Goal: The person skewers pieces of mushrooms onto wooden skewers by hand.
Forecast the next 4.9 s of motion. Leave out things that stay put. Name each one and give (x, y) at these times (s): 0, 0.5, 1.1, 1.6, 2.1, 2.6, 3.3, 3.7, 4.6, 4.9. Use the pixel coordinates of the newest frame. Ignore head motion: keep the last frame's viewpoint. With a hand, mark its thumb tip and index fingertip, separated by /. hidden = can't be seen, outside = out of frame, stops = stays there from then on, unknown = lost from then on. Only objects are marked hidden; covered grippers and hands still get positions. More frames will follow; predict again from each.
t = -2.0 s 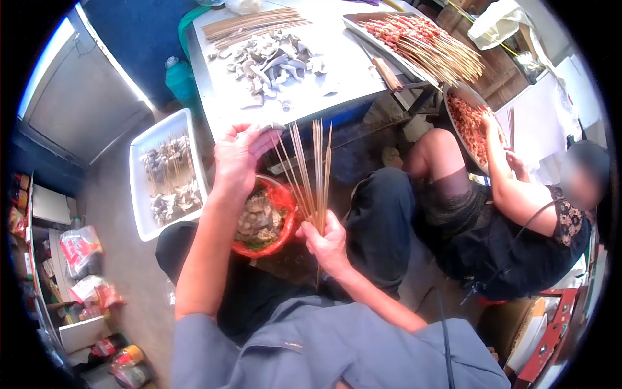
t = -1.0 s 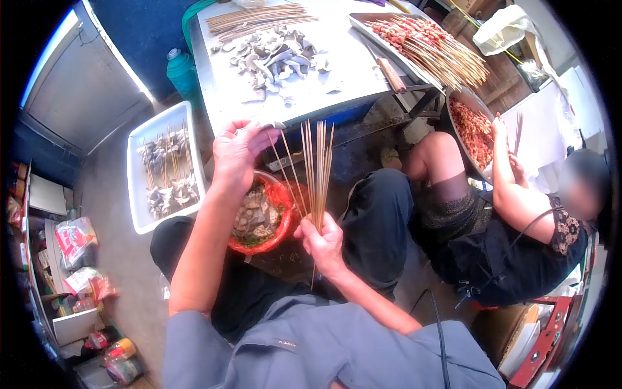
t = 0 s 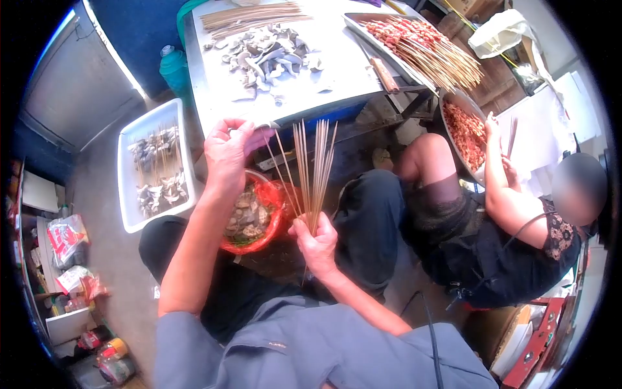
bundle of wooden skewers: (309, 195) (310, 195) (312, 195) (326, 183) (318, 127) (314, 149) (296, 154) (299, 154) (313, 151) (305, 154)
long white-edged mushroom slice: (260, 127) (260, 127) (267, 131) (298, 155) (286, 99) (276, 122) (254, 133) (258, 132) (276, 124) (264, 130)
gray mushroom slice: hidden hidden hidden hidden hidden hidden hidden hidden (242, 65) (246, 78)
left hand: (250, 121)/(248, 121) (252, 123)/(250, 123) (261, 127)/(258, 128) (295, 146)/(293, 147) (250, 91)/(249, 82) (236, 88)/(236, 78) (227, 88)/(221, 81) (236, 98)/(237, 87) (239, 68)/(242, 63) (236, 83)/(237, 77)
right hand: (297, 220)/(300, 221) (296, 219)/(299, 221) (297, 219)/(300, 220) (305, 203)/(309, 204) (300, 150)/(302, 154) (297, 171)/(299, 172) (281, 178)/(283, 180) (283, 177)/(286, 180) (296, 171)/(298, 173) (287, 176)/(289, 178)

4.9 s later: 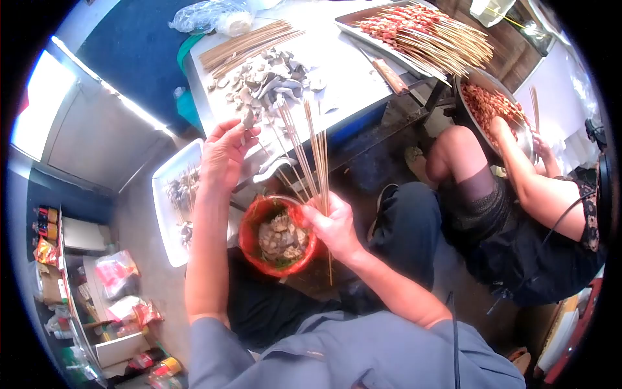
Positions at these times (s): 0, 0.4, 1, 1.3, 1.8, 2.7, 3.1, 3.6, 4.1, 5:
bundle of wooden skewers: (320, 182) (314, 183) (327, 175) (333, 175) (334, 177) (321, 183) (319, 183) (334, 178) (336, 178) (323, 182)
long white-edged mushroom slice: (275, 166) (269, 170) (284, 157) (293, 152) (292, 154) (277, 166) (276, 168) (295, 152) (297, 154) (283, 158)
gray mushroom slice: (247, 119) (242, 128) (282, 147) (291, 143) (290, 145) (274, 158) (273, 160) (293, 144) (294, 146) (280, 150)
pale gray mushroom slice: hidden hidden hidden (269, 82) (252, 97) (250, 122) (253, 119) (289, 136) (292, 138) (278, 144)
dark-capped mushroom slice: hidden hidden hidden hidden hidden hidden hidden hidden (248, 87) (240, 118)
left hand: (237, 126)/(238, 120) (230, 129)/(233, 127) (256, 119)/(258, 118) (267, 84)/(268, 76) (253, 96)/(253, 93) (247, 128)/(244, 119) (242, 125)/(242, 119) (269, 115)/(268, 109) (255, 86)/(255, 88) (230, 118)/(230, 115)
right hand: (305, 207)/(308, 208) (302, 208)/(305, 209) (311, 199)/(314, 201) (318, 196)/(320, 199) (317, 199)/(320, 200) (306, 208)/(309, 209) (306, 209)/(309, 210) (317, 197)/(320, 199) (319, 199)/(321, 201) (307, 201)/(309, 203)

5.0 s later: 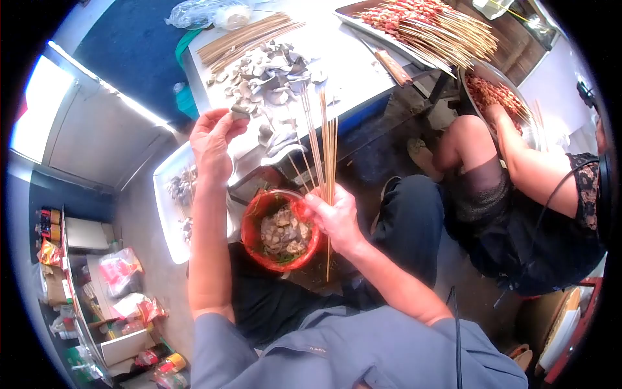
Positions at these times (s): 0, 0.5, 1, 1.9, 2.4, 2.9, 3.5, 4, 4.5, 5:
bundle of wooden skewers: (326, 177) (319, 178) (323, 176) (341, 172) (324, 178) (320, 180) (316, 181) (322, 179) stops
long white-edged mushroom slice: (284, 153) (274, 162) (280, 160) (301, 143) (277, 165) (275, 167) (272, 169) (278, 164) (281, 161) (281, 167)
gray mushroom slice: (281, 145) (271, 154) (277, 153) (299, 135) (274, 157) (272, 159) (269, 162) (275, 157) (278, 154) (278, 160)
pale gray mushroom slice: (278, 138) (268, 148) (273, 146) (296, 128) (271, 150) (269, 153) (266, 155) (272, 150) (275, 148) (275, 153)
dark-capped mushroom slice: (239, 113) (248, 115) (259, 141) (283, 131) (257, 151) (255, 153) (253, 155) (261, 149) (265, 146) (264, 151)
pale mushroom strip: hidden hidden hidden (240, 115) (242, 124) (251, 138) (246, 152) (254, 146) (258, 144) hidden
curved gray mushroom piece: hidden hidden hidden hidden hidden hidden (229, 121) (247, 118) (250, 121) (255, 147)
left hand: (228, 113)/(228, 110) (233, 117)/(233, 115) (255, 131)/(253, 131) (239, 112)/(241, 105) (237, 115)/(243, 107) (243, 127)/(241, 120) (229, 118)/(227, 113) (249, 119)/(243, 110) (242, 117)/(243, 110) (253, 128)/(248, 127)
right hand: (309, 197)/(311, 199) (305, 203)/(308, 204) (308, 201)/(311, 202) (324, 189)/(327, 191) (307, 205)/(310, 206) unknown

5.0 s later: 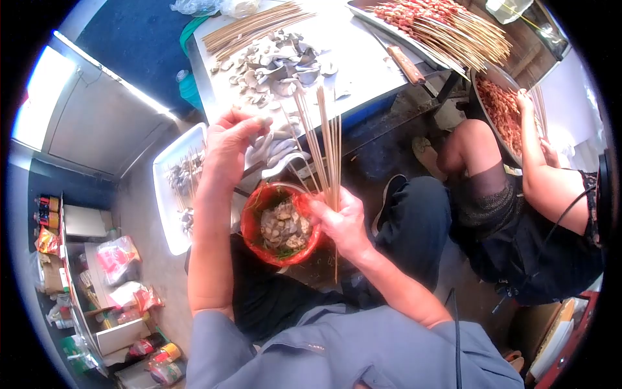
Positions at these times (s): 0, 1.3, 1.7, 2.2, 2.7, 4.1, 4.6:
bundle of wooden skewers: (330, 177) (328, 178) (328, 178) (335, 175) (341, 172) (349, 177) (349, 167)
long white-edged mushroom slice: (286, 161) (284, 161) (285, 162) (293, 159) (301, 155) (310, 158) (311, 147)
gray mushroom slice: (283, 154) (281, 153) (282, 154) (290, 151) (299, 147) (308, 148) (309, 138)
pale gray mushroom slice: (280, 147) (278, 146) (278, 147) (287, 144) (296, 139) (306, 139) (308, 131)
dark-capped mushroom slice: (269, 144) (269, 140) (270, 141) (277, 137) (288, 131) (297, 132) hidden
curved gray mushroom piece: (259, 139) (259, 140) (261, 142) (269, 138) (281, 130) (289, 129) hidden
small gray mushroom slice: hidden (251, 110) (260, 112) (280, 117) (283, 118) (296, 119) (307, 116)
left hand: (258, 120)/(254, 119) (245, 112)/(240, 103) (246, 111)/(245, 106) (259, 112)/(254, 110) (267, 109)/(268, 107) (260, 92)/(261, 87) (289, 133)/(289, 138)
right hand: (313, 202)/(316, 202) (311, 202)/(314, 203) (312, 202)/(315, 202) (317, 198)/(320, 199) (322, 193)/(325, 195) (332, 198)/(333, 198) (335, 185)/(335, 187)

